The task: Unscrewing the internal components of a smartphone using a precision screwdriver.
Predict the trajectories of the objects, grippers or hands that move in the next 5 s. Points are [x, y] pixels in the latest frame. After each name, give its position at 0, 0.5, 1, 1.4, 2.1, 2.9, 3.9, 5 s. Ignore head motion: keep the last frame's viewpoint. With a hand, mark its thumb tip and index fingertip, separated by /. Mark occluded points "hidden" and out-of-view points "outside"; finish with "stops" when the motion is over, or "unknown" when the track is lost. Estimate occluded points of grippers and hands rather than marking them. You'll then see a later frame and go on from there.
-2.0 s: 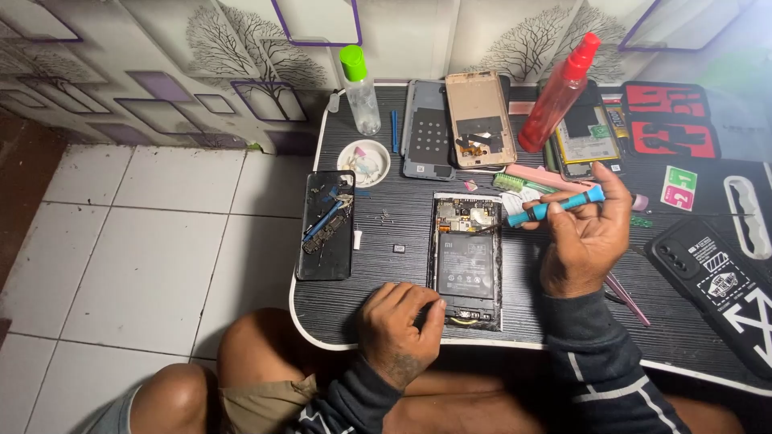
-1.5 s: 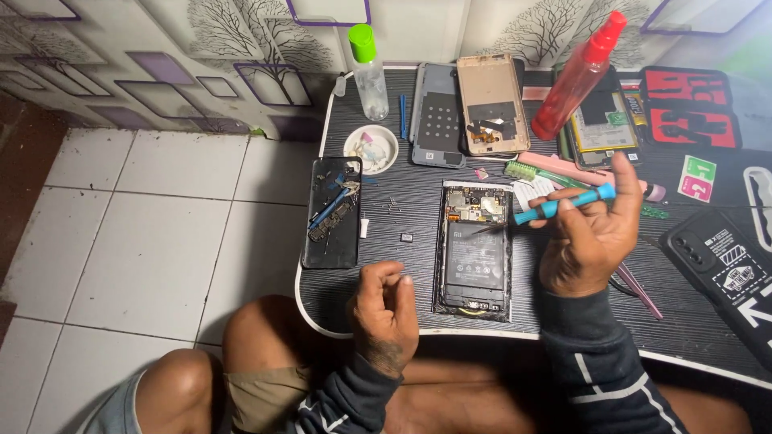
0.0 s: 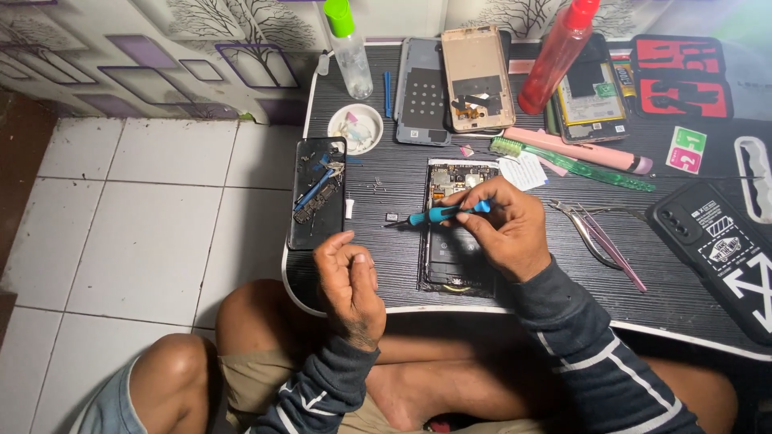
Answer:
blue precision screwdriver: [438, 215] [473, 202] [478, 199] [477, 199] [482, 197] [492, 199] [492, 202] [487, 209]
left hand: [356, 256]/[352, 236] [387, 249]/[379, 224] [404, 230]/[406, 217] [406, 228]/[407, 219] [404, 225]/[407, 223] [422, 236]/[423, 236] [422, 236]/[423, 236] [419, 240]/[421, 248]
right hand: [454, 213]/[466, 209] [503, 194]/[516, 182] [513, 191]/[525, 176] [513, 189]/[525, 175] [515, 185]/[526, 168] [523, 187]/[535, 154] [517, 191]/[527, 159] [489, 213]/[530, 160]

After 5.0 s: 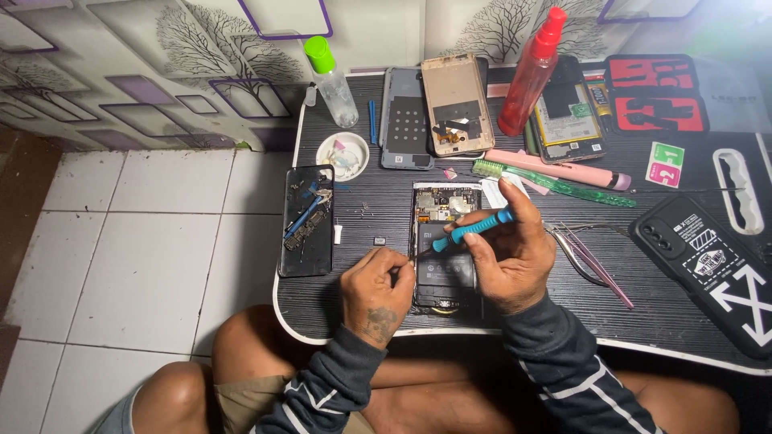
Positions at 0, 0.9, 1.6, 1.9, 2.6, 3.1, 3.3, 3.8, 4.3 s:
right hand: [468, 235]/[503, 183] [484, 220]/[529, 165] [482, 220]/[520, 170] [483, 219]/[522, 169] [482, 223]/[519, 174] [482, 223]/[517, 174] [476, 229]/[508, 184] [466, 232]/[503, 185] [474, 229]/[514, 181]

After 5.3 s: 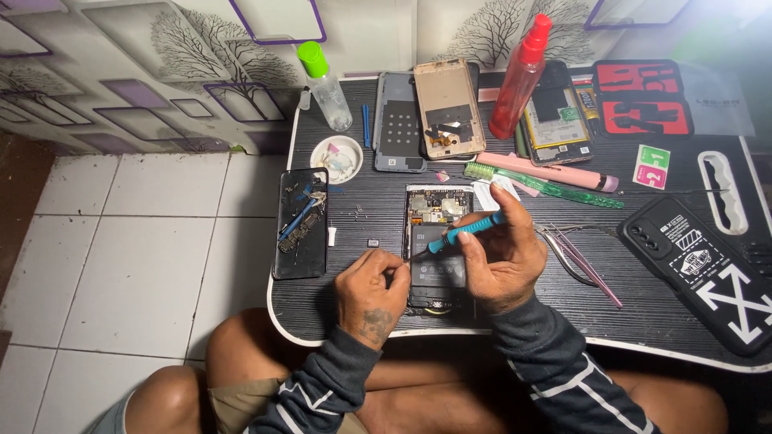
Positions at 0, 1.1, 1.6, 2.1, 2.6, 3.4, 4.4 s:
blue precision screwdriver: [456, 236] [458, 231] [455, 232] [459, 229] [460, 230] [476, 227] [532, 284]
left hand: [402, 263]/[400, 271] [404, 262]/[402, 267] [400, 262]/[399, 268] [404, 262]/[400, 264] [402, 262]/[401, 264] [401, 270]/[398, 260] [447, 306]/[457, 295]
right hand: [461, 231]/[493, 187] [465, 226]/[499, 181] [463, 225]/[491, 183] [467, 223]/[501, 178] [468, 224]/[502, 179] [485, 217]/[529, 172] [540, 284]/[587, 250]

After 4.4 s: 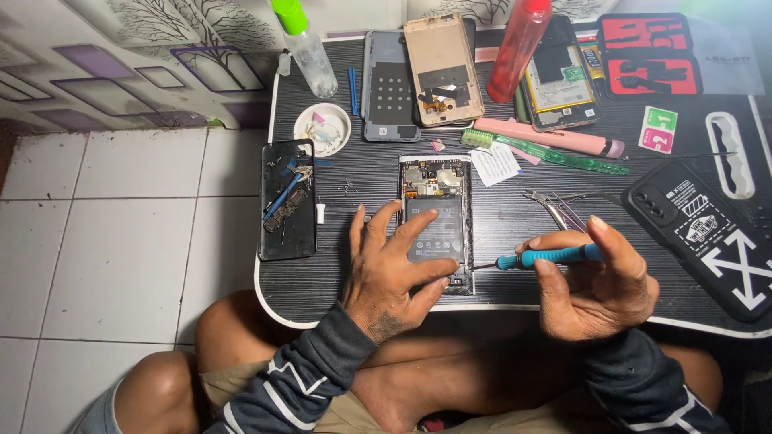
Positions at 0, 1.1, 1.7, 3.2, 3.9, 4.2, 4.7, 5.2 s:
blue precision screwdriver: [533, 259] [511, 259] [506, 260] [503, 256] [497, 256] [495, 256] [487, 263] [493, 265]
right hand: [541, 259]/[594, 221] [517, 258]/[547, 232] [512, 257]/[535, 232] [508, 254]/[524, 229] [502, 252]/[511, 228] [497, 254]/[498, 232] [493, 259]/[484, 246] [496, 266]/[492, 236]

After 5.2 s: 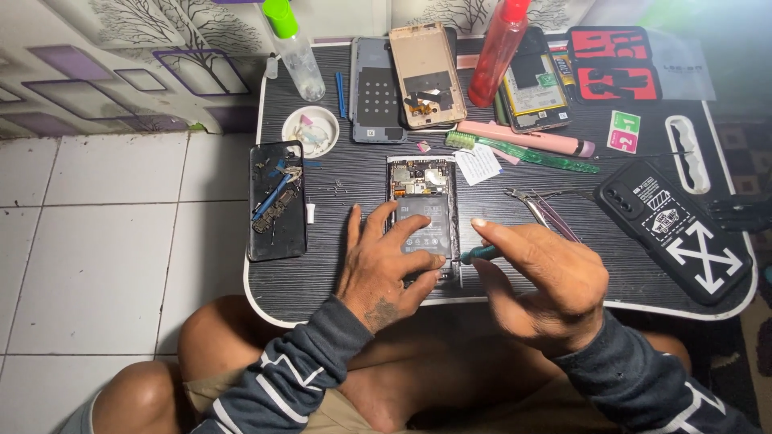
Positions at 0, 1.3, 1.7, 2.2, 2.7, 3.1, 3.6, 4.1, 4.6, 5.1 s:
blue precision screwdriver: [481, 253] [477, 253] [474, 254] [469, 259] [475, 256] [466, 260] [471, 259] stops
left hand: [437, 275]/[436, 268] [436, 271]/[435, 268] [436, 271]/[435, 268] [438, 270]/[435, 268] [436, 271]/[437, 267] [436, 271]/[433, 267] [436, 269]/[436, 268] [433, 270]/[438, 267] [423, 268]/[439, 263] [422, 269]/[434, 270]
right hand: [483, 254]/[480, 226] [483, 248]/[471, 236] [479, 240]/[471, 229] [494, 257]/[463, 241] [493, 252]/[474, 223] [492, 272]/[455, 234] [474, 251]/[463, 235] [488, 260]/[469, 229] [488, 262]/[463, 234] [486, 261]/[465, 234]

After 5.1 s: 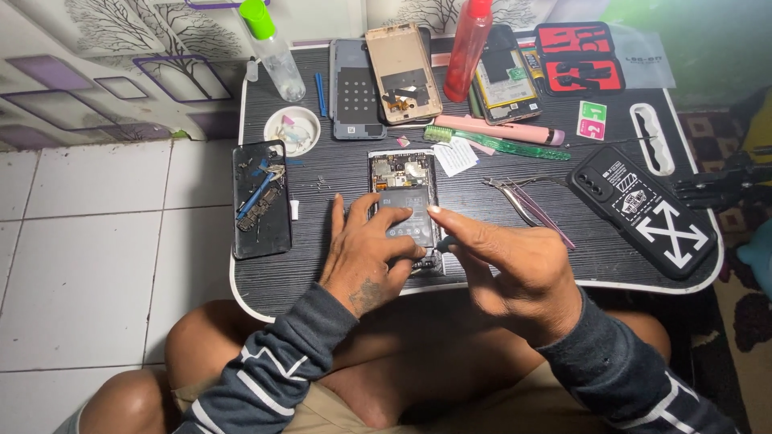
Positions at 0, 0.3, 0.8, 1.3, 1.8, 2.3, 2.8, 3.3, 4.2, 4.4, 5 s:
blue precision screwdriver: [449, 244] [449, 242] [453, 238] [454, 240] [456, 238] [458, 237] [457, 241] [457, 242] [455, 239] [489, 219] [514, 222]
right hand: [463, 243]/[440, 217] [470, 241]/[442, 208] [471, 235]/[447, 202] [469, 236]/[444, 205] [470, 237]/[449, 204] [475, 237]/[455, 200] [466, 232]/[452, 208] [456, 234]/[450, 208] [461, 236]/[447, 198] [505, 205]/[540, 142] [537, 200]/[562, 156]

